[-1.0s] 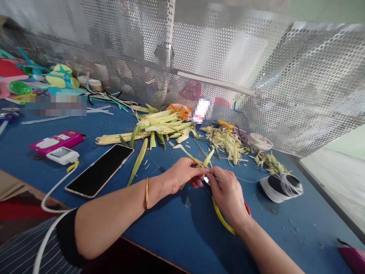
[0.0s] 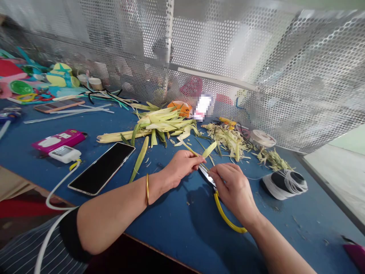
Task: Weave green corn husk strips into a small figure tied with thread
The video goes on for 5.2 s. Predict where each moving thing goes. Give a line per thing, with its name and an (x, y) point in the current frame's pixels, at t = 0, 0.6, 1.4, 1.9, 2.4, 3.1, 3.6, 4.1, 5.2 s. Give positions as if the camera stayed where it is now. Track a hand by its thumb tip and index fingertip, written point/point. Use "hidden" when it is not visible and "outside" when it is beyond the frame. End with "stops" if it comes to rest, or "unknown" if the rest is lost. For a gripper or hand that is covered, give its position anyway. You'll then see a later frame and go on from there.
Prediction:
woven corn husk strips: (202, 159) (209, 167) (210, 182) (209, 167) (206, 164) (204, 158) (206, 162) (205, 164) (205, 160)
left hand: (207, 158)/(206, 164) (213, 166)/(208, 173) (213, 183)/(203, 190) (212, 163)/(209, 175) (207, 161)/(208, 169) (210, 154)/(207, 161) (211, 164)/(207, 159) (208, 167)/(206, 161) (211, 158)/(205, 166)
right hand: (211, 171)/(212, 182) (213, 163)/(215, 174) (208, 168)/(210, 177) (225, 160)/(223, 168) (211, 169)/(208, 177) (210, 172)/(204, 164) (204, 183)/(204, 191) (202, 187)/(199, 195) (216, 162)/(212, 177)

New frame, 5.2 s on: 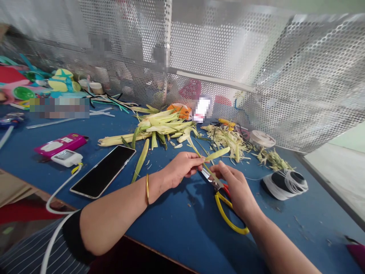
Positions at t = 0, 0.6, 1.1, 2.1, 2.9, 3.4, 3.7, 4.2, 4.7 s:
woven corn husk strips: (205, 161) (210, 174) (208, 172) (207, 166) (207, 167) (205, 165) (203, 163) (209, 178) (205, 175)
left hand: (211, 159)/(206, 168) (220, 176)/(211, 183) (215, 173)/(209, 179) (213, 163)/(209, 173) (213, 161)/(204, 173) (209, 158)/(205, 172) (207, 158)/(206, 165) (221, 183)/(209, 190) (208, 170)/(206, 180)
right hand: (215, 163)/(213, 178) (214, 166)/(215, 172) (214, 168)/(210, 166) (222, 158)/(218, 163) (220, 159)/(216, 166) (219, 159)/(215, 166) (213, 170)/(213, 180) (209, 168)/(209, 170) (212, 173)/(210, 177)

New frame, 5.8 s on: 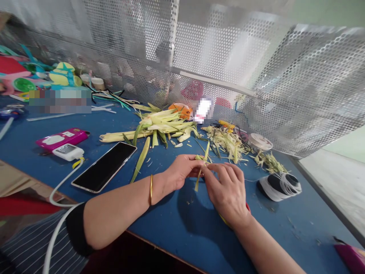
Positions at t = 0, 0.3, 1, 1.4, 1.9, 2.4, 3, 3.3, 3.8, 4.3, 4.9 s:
woven corn husk strips: (203, 163) (205, 166) (210, 167) (208, 167) (202, 161) (209, 168) (205, 165) (206, 165) (208, 168) stops
left hand: (209, 165)/(206, 164) (208, 168)/(209, 162) (213, 172)/(214, 167) (208, 168)/(211, 165) (204, 163)/(204, 161) (209, 175)/(212, 179) (205, 166)/(200, 160) (205, 168)/(201, 161) (206, 172)/(203, 166) (208, 174)/(205, 169) (208, 174)/(205, 169)
right hand: (208, 175)/(201, 169) (208, 174)/(203, 176) (211, 167)/(213, 176) (208, 165)/(210, 174) (210, 174)/(201, 169) (214, 168)/(217, 179) (215, 170)/(211, 169) (213, 168)/(211, 170) (211, 165)/(213, 172) (209, 171)/(212, 176) (210, 171)/(211, 176)

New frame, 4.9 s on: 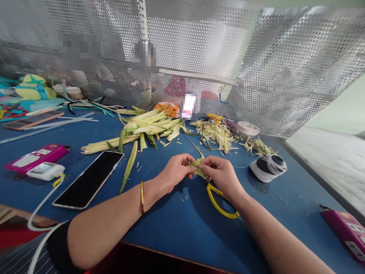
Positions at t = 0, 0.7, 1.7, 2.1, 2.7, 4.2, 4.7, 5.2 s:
woven corn husk strips: (198, 166) (197, 163) (203, 178) (204, 179) (204, 178) (192, 159) (195, 157) (196, 156)
left hand: (198, 169)/(195, 165) (199, 167)/(198, 163) (202, 181)/(201, 185) (208, 185)/(200, 189) (211, 186)/(203, 191) (205, 165)/(198, 167) (200, 157)/(198, 162) (200, 160)/(198, 159)
right hand: (200, 166)/(202, 170) (199, 163)/(202, 163) (200, 163)/(204, 168) (200, 161)/(205, 169) (201, 160)/(204, 167) (197, 172)/(194, 173) (196, 178)/(191, 177) (193, 168)/(197, 179)

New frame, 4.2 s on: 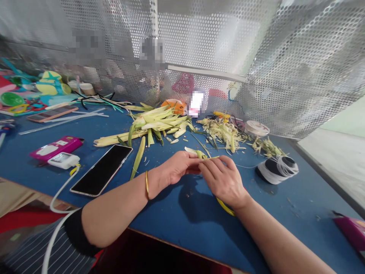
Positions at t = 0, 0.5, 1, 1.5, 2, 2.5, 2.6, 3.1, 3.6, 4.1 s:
woven corn husk strips: (199, 155) (202, 154) (203, 153) (201, 155) (202, 156) (202, 158) (202, 158) (205, 169) (206, 170) (207, 172)
left hand: (212, 162)/(204, 164) (207, 154)/(204, 159) (207, 157)/(205, 156) (206, 156)/(203, 152) (208, 154)/(206, 159) (206, 159)/(205, 159) (205, 158)/(205, 160) (214, 167)/(209, 171) (217, 165)/(210, 175) (217, 173)/(212, 177)
right hand: (203, 168)/(200, 169) (202, 174)/(197, 173) (199, 164)/(202, 176) (195, 172)/(200, 184) (209, 157)/(209, 165) (214, 157)/(215, 165) (213, 156)/(214, 163) (206, 159)/(209, 164) (210, 155)/(213, 162) (211, 154)/(214, 162)

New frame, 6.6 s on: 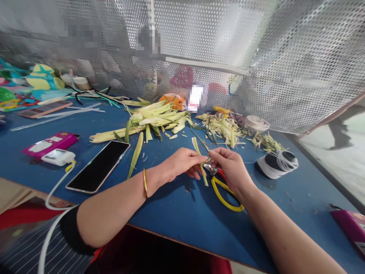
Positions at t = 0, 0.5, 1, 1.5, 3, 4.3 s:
woven corn husk strips: (202, 162) (201, 153) (200, 152) (197, 146) (202, 159) (203, 160)
left hand: (211, 157)/(207, 167) (205, 150)/(207, 158) (209, 157)/(209, 158) (201, 148)/(202, 151) (210, 156)/(201, 166) (208, 149)/(202, 168)
right hand: (209, 151)/(211, 157) (219, 148)/(217, 144) (197, 170)/(196, 177) (206, 157)/(206, 148) (207, 151)/(212, 162) (213, 145)/(211, 152)

